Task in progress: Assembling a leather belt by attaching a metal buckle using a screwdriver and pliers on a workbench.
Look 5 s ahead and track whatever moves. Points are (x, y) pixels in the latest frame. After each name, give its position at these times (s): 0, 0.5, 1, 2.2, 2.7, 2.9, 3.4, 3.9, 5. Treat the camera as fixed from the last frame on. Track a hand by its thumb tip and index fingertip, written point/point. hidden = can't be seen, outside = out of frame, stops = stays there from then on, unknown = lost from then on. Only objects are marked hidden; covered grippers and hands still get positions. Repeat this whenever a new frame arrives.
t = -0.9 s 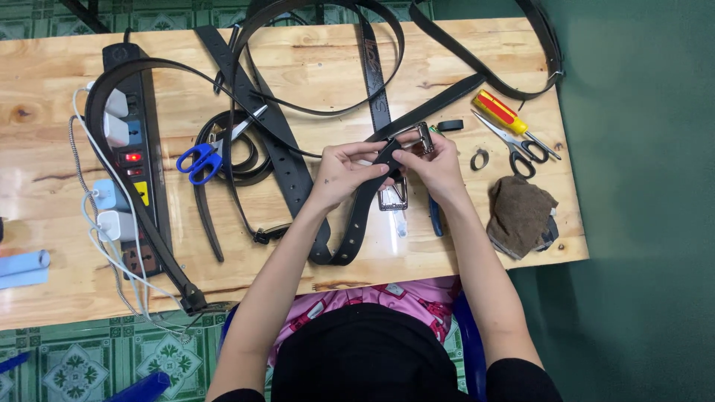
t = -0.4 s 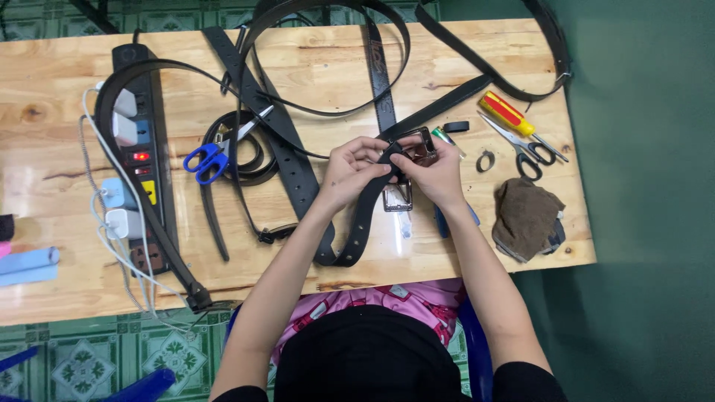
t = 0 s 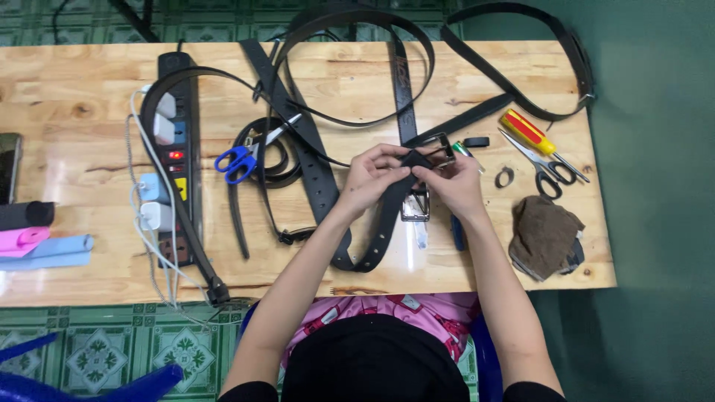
black leather belt with silver buckle: (385, 218) (399, 227) (394, 222) (387, 224) (394, 226) (394, 222) (389, 219) stops
left hand: (410, 175)/(406, 152) (415, 192)/(403, 156) (414, 176)/(388, 142) (401, 177)/(401, 149) (406, 179)/(405, 154) (411, 175)/(405, 156) (409, 171)/(407, 170) (408, 175)/(401, 177) (410, 158)/(415, 164)
right hand: (406, 172)/(414, 151) (427, 151)/(424, 164) (417, 167)/(418, 153) (409, 182)/(408, 161) (414, 179)/(416, 161) (415, 175)/(418, 155) (414, 173)/(417, 155) (410, 174)/(415, 156) (412, 162)/(419, 154)

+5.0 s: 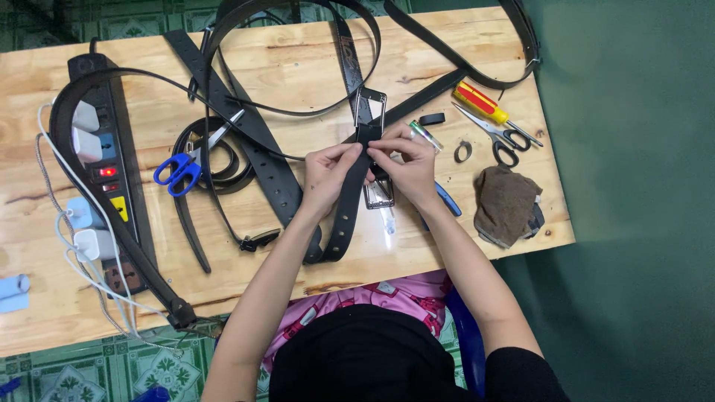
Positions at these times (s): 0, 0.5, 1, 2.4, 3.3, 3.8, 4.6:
black leather belt with silver buckle: (347, 207) (336, 207) (343, 209) (335, 196) (345, 206) stops
left hand: (364, 145)/(370, 150) (357, 145)/(364, 158) (366, 151)/(374, 159) (330, 133)/(332, 136) (353, 147)/(352, 154) stops
right hand: (366, 149)/(372, 139) (371, 157)/(376, 144) (379, 147)/(386, 138) (385, 149)/(387, 145) (489, 97)/(484, 95) (551, 156)/(551, 151) (541, 155)/(543, 146)

